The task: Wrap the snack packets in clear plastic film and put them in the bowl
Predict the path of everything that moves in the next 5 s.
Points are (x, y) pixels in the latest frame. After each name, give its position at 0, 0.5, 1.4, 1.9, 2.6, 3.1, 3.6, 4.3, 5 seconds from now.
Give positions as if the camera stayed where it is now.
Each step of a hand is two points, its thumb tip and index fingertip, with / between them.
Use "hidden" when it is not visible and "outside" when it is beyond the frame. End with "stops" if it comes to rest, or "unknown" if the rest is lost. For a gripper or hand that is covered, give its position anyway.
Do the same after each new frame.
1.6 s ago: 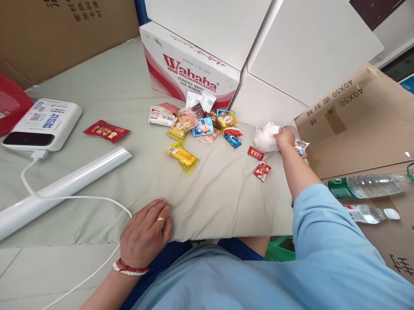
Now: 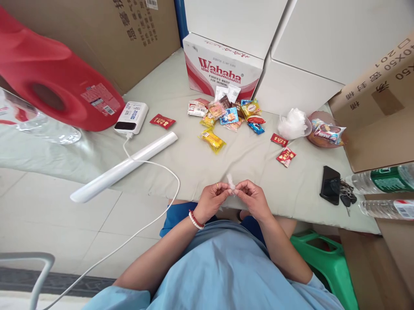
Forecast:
clear plastic film sheet: (231, 183) (241, 182) (242, 187) (235, 201) (242, 195) (241, 193) (235, 184) (223, 174) (242, 159)
left hand: (234, 190)/(231, 192) (230, 187)/(226, 191) (224, 182)/(221, 190) (226, 195)/(220, 202) (236, 191)/(234, 177) (221, 193)/(224, 183) (209, 178)/(201, 164) (253, 180)/(248, 188) (250, 180)/(243, 186)
right hand: (234, 190)/(237, 192) (259, 180)/(260, 179) (262, 180)/(263, 184) (238, 190)/(234, 178) (261, 176)/(259, 179) (262, 177)/(261, 180) (267, 175)/(268, 178) (260, 188)/(254, 186) (262, 189)/(259, 190)

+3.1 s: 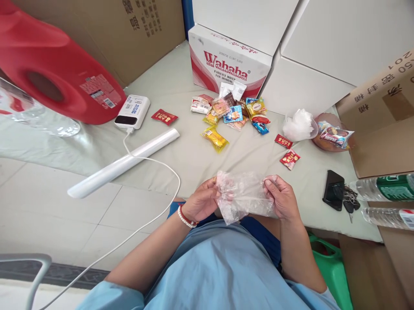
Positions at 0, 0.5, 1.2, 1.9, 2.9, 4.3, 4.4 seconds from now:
clear plastic film sheet: (243, 195) (237, 185) (226, 175) (246, 160) (254, 172) (238, 180) (236, 179)
left hand: (223, 195)/(227, 185) (211, 179)/(203, 164) (257, 184)/(250, 191) (253, 183)/(246, 188) (249, 190)/(247, 191) (216, 164)/(209, 170) (211, 165)/(203, 171)
right hand: (266, 180)/(264, 183) (271, 178)/(271, 181) (263, 191)/(257, 188) (265, 192)/(262, 193) (254, 190)/(254, 194) (265, 186)/(266, 191) (268, 188)/(269, 194)

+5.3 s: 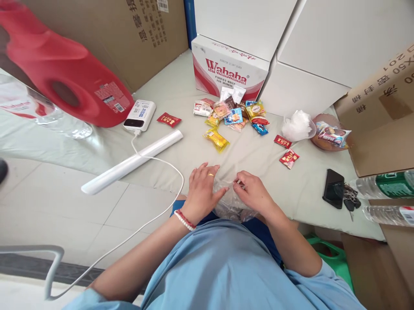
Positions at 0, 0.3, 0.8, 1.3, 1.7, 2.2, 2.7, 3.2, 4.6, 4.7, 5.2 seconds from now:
clear plastic film sheet: (228, 197) (234, 185) (238, 170) (235, 177) (233, 184) (234, 176) (235, 183) stops
pink snack packet: (221, 110) (221, 110) (221, 110) (221, 110) (221, 110) (221, 110) (221, 110) (217, 108) (239, 175) (241, 172) (247, 182)
left hand: (223, 186)/(220, 171) (209, 162)/(208, 171) (213, 166)/(217, 165) (214, 166)/(217, 167) (208, 171)/(215, 168) (217, 171)/(220, 167) (213, 170)/(212, 156) stops
right hand: (235, 184)/(233, 186) (248, 170)/(249, 173) (260, 161)/(262, 159) (237, 203)/(231, 204) (254, 220)/(246, 220) (204, 209)/(198, 196) (254, 178)/(251, 171) (225, 116)/(217, 105) (243, 181)/(238, 171) (244, 179)/(238, 168) (250, 187)/(242, 180)

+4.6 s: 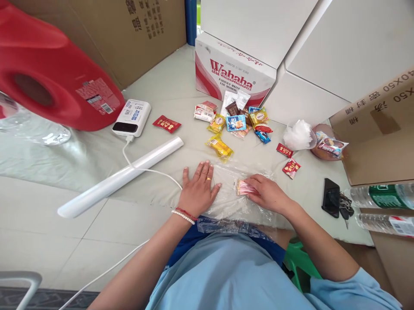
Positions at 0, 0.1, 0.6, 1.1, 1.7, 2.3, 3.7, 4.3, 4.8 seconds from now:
pink snack packet: (245, 187) (248, 185) (253, 194) (273, 188) (274, 187) (288, 183) (248, 185) stops
pink snack packet: (241, 133) (241, 133) (241, 133) (241, 133) (241, 133) (241, 133) (241, 133) (240, 132) (264, 176)
left hand: (220, 183)/(215, 165) (220, 183)/(215, 165) (219, 183)/(214, 166) (222, 186)/(215, 164) (222, 201)/(225, 182) (223, 208)/(223, 178) (225, 199)/(222, 171) stops
right hand: (250, 194)/(244, 182) (251, 192)/(245, 180) (257, 200)/(248, 192) (279, 177)/(274, 174) (275, 194)/(272, 183) (290, 191)/(288, 180) (251, 193)/(246, 181) (241, 135)/(239, 131) (273, 174)/(270, 178)

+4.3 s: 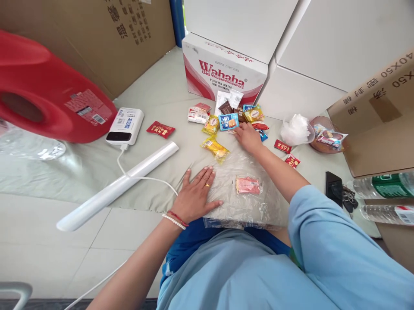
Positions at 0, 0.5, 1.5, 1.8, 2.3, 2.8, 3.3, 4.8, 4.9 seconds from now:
clear plastic film sheet: (241, 194) (241, 194) (241, 194) (241, 194) (241, 186) (235, 178) (241, 178) (251, 182) (248, 182)
pink snack packet: (235, 132) (261, 176) (249, 187) (256, 190) (261, 190) stops
left hand: (222, 201)/(218, 173) (221, 200)/(218, 172) (216, 199)/(217, 175) (208, 227)/(221, 204) (210, 194)/(208, 194) (206, 171)/(204, 165) (247, 188)/(247, 185) (247, 185)/(249, 189) (250, 190)/(250, 189)
right hand: (236, 135)/(235, 131) (270, 173)/(267, 177) (249, 184)/(243, 177) (253, 204)/(249, 186) (277, 201)/(270, 202) (270, 182)/(269, 182) (244, 166)/(243, 153) (249, 210)/(242, 201) (259, 209)/(250, 204)

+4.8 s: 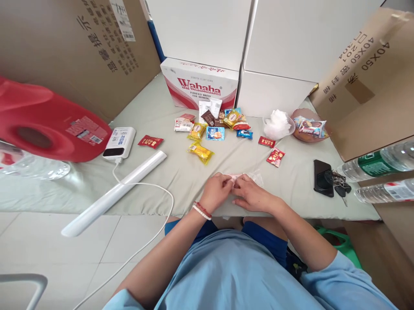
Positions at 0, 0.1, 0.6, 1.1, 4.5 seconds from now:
clear plastic film sheet: (239, 179) (236, 179) (235, 181) (227, 178) hidden
pink snack packet: (234, 180) (234, 178) (235, 179) (225, 178) hidden
left hand: (229, 180)/(232, 184) (233, 185)/(234, 184) (231, 194)/(234, 180) (234, 193)/(238, 185) (200, 196)/(209, 190)
right hand: (233, 203)/(226, 197) (239, 200)/(233, 198) (250, 184)/(253, 184) (236, 176)/(235, 178) unknown

